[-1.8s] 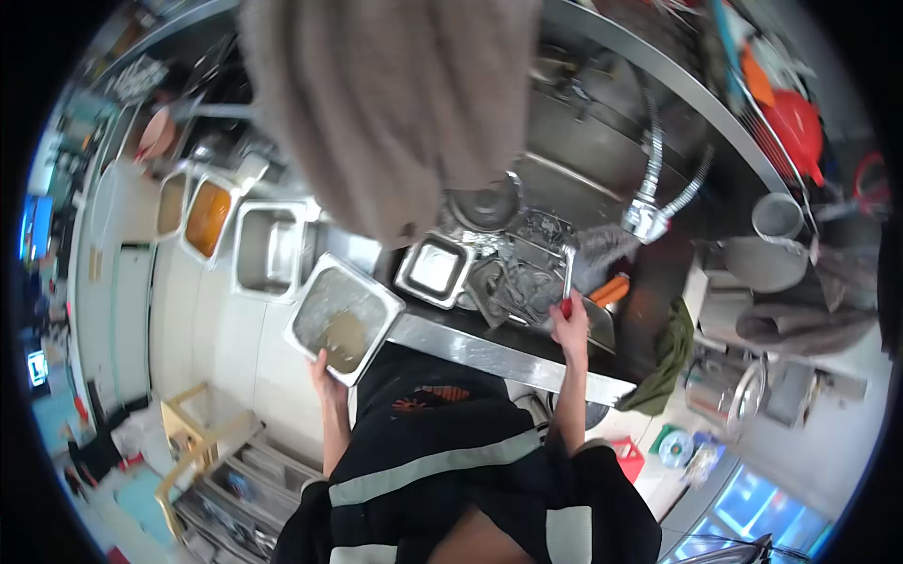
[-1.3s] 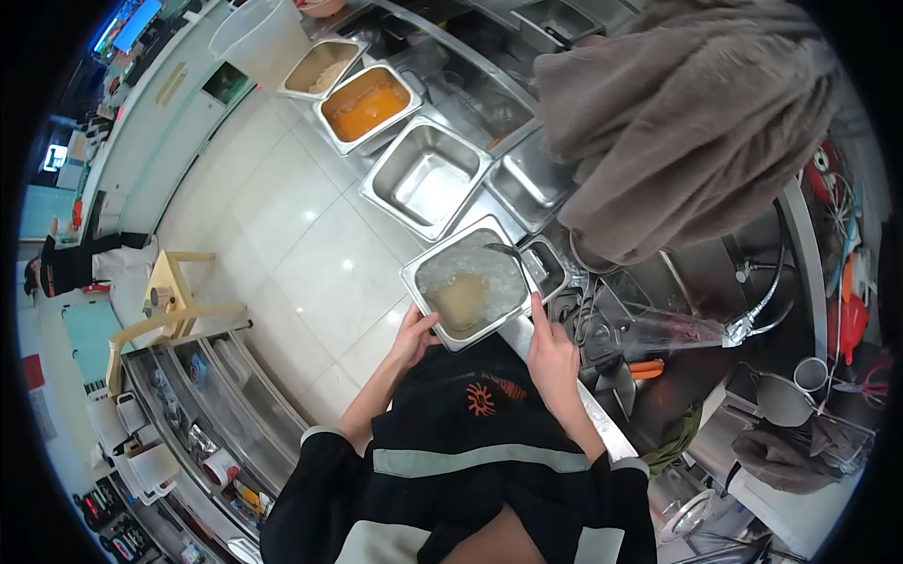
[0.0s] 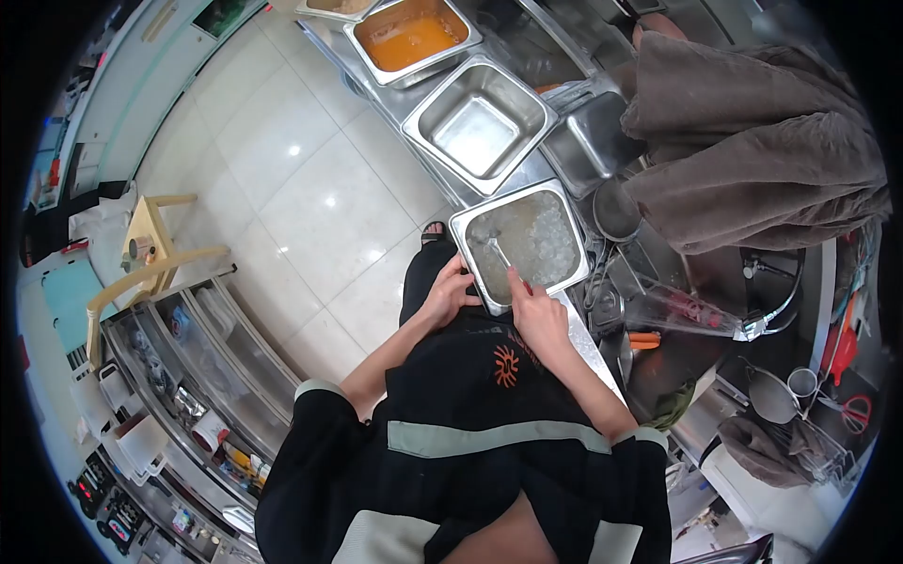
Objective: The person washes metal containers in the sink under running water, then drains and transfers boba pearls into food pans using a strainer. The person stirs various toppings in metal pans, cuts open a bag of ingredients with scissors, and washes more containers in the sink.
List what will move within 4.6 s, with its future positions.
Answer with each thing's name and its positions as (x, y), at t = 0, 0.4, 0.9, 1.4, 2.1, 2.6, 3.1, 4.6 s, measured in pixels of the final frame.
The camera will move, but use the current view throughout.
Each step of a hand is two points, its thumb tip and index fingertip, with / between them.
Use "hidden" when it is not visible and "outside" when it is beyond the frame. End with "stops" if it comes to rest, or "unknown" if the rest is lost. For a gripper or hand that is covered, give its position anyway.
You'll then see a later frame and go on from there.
deep square steel pan: (519, 245) (520, 245) (521, 244) (523, 242) (530, 244) (535, 244) stops
red-handled metal spoon: (505, 261) (506, 268) (535, 246) (528, 239) (530, 257) (558, 258) (565, 277) (579, 269)
left hand: (471, 273)/(480, 256) (469, 280)/(482, 254) (473, 277)/(484, 256) (478, 274)/(484, 256) (509, 300)/(518, 298) (475, 249)/(478, 249) (482, 252)/(486, 257) (490, 240)/(498, 227)
right hand: (523, 299)/(520, 272) (523, 305)/(516, 279) (541, 287)/(545, 260) (529, 287)/(536, 252) (524, 296)/(536, 265) (551, 297)/(563, 267) (561, 320)/(570, 290) (580, 328)/(586, 301)

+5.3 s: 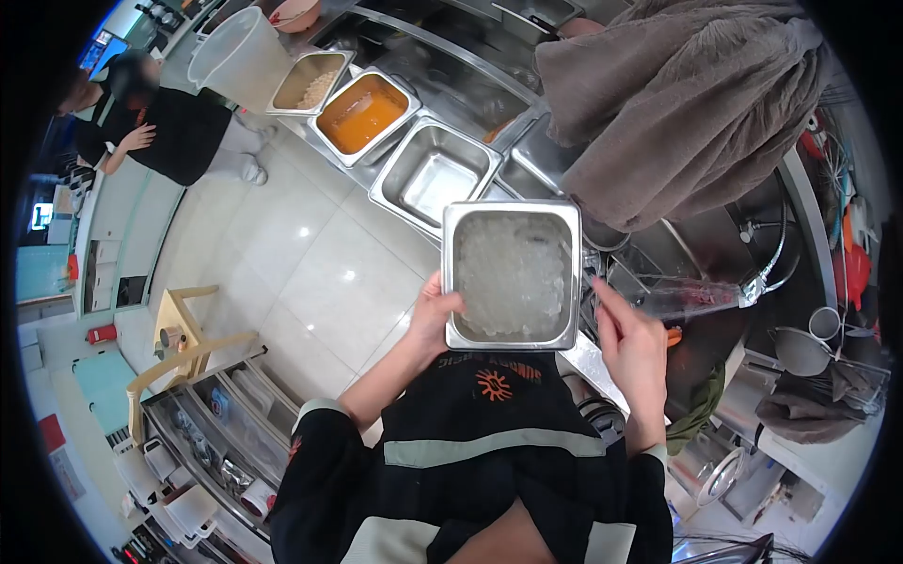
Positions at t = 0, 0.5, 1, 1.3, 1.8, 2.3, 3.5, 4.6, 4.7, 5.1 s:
deep square steel pan: (511, 275) (386, 129) (370, 110) (380, 112) (387, 104) (414, 124) (641, 320) (604, 309) stops
red-handled metal spoon: (591, 276) (448, 149) (449, 155) (434, 102) (448, 136) (460, 169) (647, 317) hidden hidden hidden
clear plastic ingredient bag: hidden hidden hidden hidden hidden hidden (686, 421) (716, 430) (724, 443) (705, 389)
left hand: (463, 307)/(471, 272) (352, 169)/(356, 131) (339, 142)/(348, 109) (339, 145)/(348, 118) (353, 146)/(349, 145) (370, 164)/(354, 173) (651, 299)/(639, 301) (674, 349)/(682, 333) (715, 396)/(729, 385) (749, 393)/(754, 388)
right hand: (605, 310)/(600, 282) (463, 177)/(460, 157) (470, 197)/(462, 166) (453, 148)/(441, 110) (467, 189)/(461, 152) (452, 182)/(442, 148) (641, 325)/(640, 324) (722, 445)/(728, 440) (741, 458)/(748, 452) (747, 393)/(750, 395)

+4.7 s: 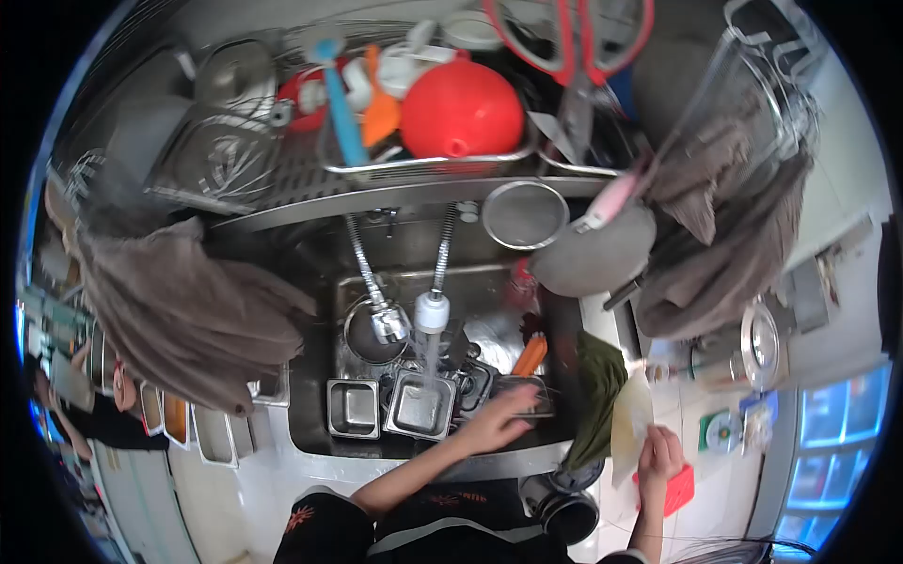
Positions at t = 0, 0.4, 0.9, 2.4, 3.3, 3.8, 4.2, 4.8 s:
clear plastic ingredient bag: (631, 423) (503, 427) (403, 368) (415, 391) (281, 459) (270, 465) (263, 469) (254, 473)
red-handled scissors: (576, 63) (576, 63) (576, 63) (576, 63) (576, 63) (576, 63) (576, 63) outside
small round mesh strainer: (525, 214) (525, 214) (525, 214) hidden (565, 261) (615, 260) (649, 261) (649, 261)
left hand: (519, 424)/(527, 399) (523, 408)/(526, 396) (422, 363)/(423, 359) (385, 390)/(381, 376) (233, 473)/(233, 473) unknown
right hand: (649, 437)/(648, 427) (530, 403)/(534, 403) (434, 362)/(436, 360) (376, 383)/(377, 379) (593, 143)/(604, 138) unknown

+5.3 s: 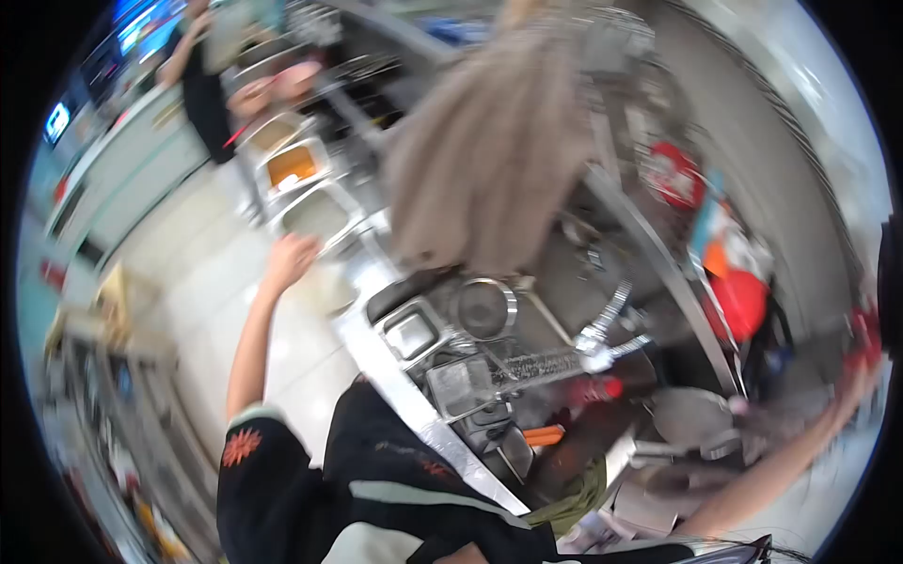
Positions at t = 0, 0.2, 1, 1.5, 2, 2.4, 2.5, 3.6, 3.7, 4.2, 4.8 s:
clear plastic ingredient bag: (325, 283) (303, 293) (284, 277) (297, 267) (320, 271) (324, 266) (325, 269) (312, 255) (303, 256) (315, 270) (390, 250)
red-handled scissors: (861, 345) (796, 335) (329, 265) (331, 262) (331, 266) (333, 258) (332, 260) (336, 323) (335, 330) (460, 406) (834, 381)
left hand: (297, 268)/(294, 265) (304, 262)/(302, 259) (299, 258)/(299, 257) (317, 250)/(317, 248) (339, 253)/(340, 249) (307, 244)/(318, 237) (306, 253)/(312, 250) (304, 214)/(311, 216) (289, 205)/(302, 206) (289, 227)/(302, 219) (370, 182)/(377, 183)
right hand: (834, 298)/(843, 274) (796, 337)/(813, 316) (361, 297)/(373, 257) (351, 291)/(374, 267) (334, 283)/(362, 261) (342, 291)/(367, 276) (342, 294)/(365, 279) (362, 317)/(354, 320) (364, 320)/(356, 319) (466, 411)/(474, 410) (825, 400)/(835, 377)

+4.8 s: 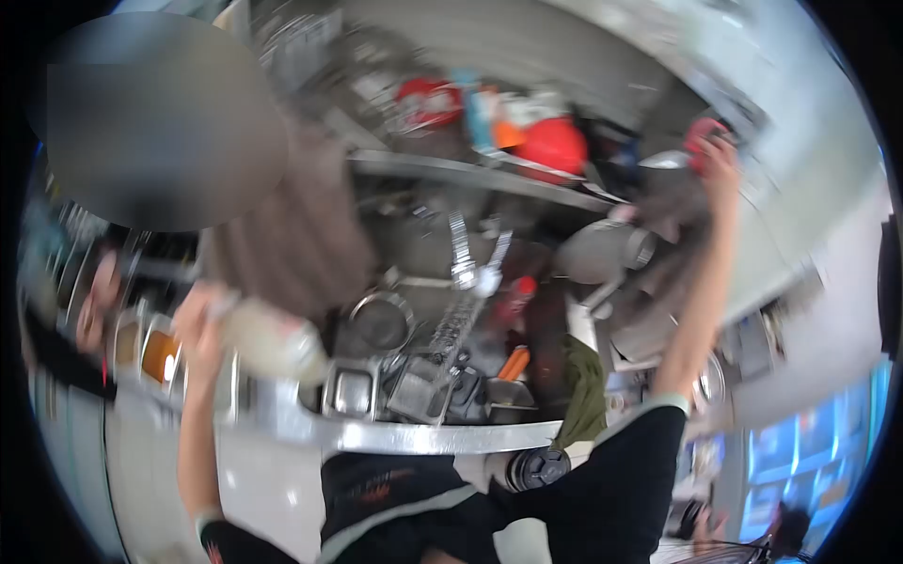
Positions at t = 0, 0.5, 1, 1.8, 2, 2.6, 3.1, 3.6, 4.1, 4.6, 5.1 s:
clear plastic ingredient bag: (272, 340) (289, 305) (169, 280) (196, 244) (213, 226) (251, 207) (232, 197) (220, 192) (221, 195) (201, 231) (318, 467)
red-handled scissors: (694, 148) (686, 166) stops
left hand: (219, 304)/(225, 300) (255, 255)/(264, 249) (166, 231)/(171, 226) (182, 201)/(187, 201) (194, 181)/(204, 184) (215, 178)/(219, 174) (214, 184)/(216, 179) (208, 188)/(211, 181) (209, 186)/(210, 181) (177, 187)/(184, 189) (259, 469)/(259, 452)
right hand: (706, 163)/(701, 142) (680, 177)/(683, 154) (248, 302)/(216, 322) (230, 268)/(225, 257) (245, 258)/(242, 244) (267, 188)/(277, 184) (253, 156)/(265, 151) (233, 159)/(241, 153) (237, 173)/(242, 168) (238, 261)/(229, 258) (387, 537)/(405, 505)

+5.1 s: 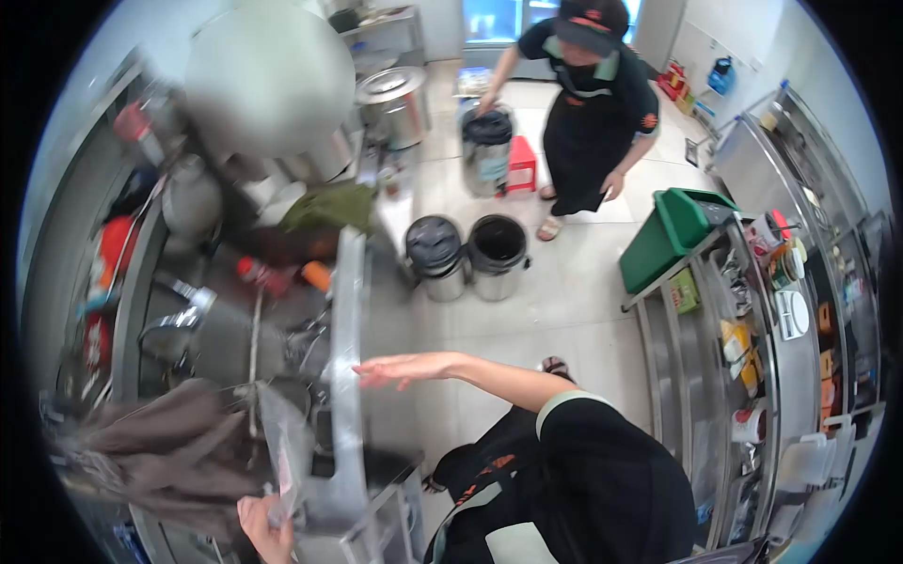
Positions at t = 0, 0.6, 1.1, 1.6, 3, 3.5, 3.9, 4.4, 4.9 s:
deep square steel pan: hidden hidden hidden hidden (311, 358) (256, 384) (256, 344) (262, 329) (297, 338)
clear plastic ingredient bag: (285, 451) (619, 229) (720, 180) hidden hidden hidden hidden hidden hidden
dark red scouring pad: hidden hidden hidden hidden (289, 277) (275, 289) (266, 350) (260, 312) (301, 312)
left hand: (292, 509)/(276, 504) (620, 219)/(609, 192) (553, 250)/(539, 255) (570, 266)/(563, 282) (312, 352)/(310, 353) (279, 362)/(277, 362) (265, 350)/(264, 350) (286, 322)/(288, 332) (343, 425)/(355, 425)
right hand: (382, 393)/(363, 376) (634, 226)/(631, 224) (722, 171)/(733, 173) (681, 175)/(686, 179) (311, 291)/(311, 285) (279, 289)/(270, 287) (281, 348)/(273, 354) (245, 292)/(246, 309) (286, 315)/(290, 320)

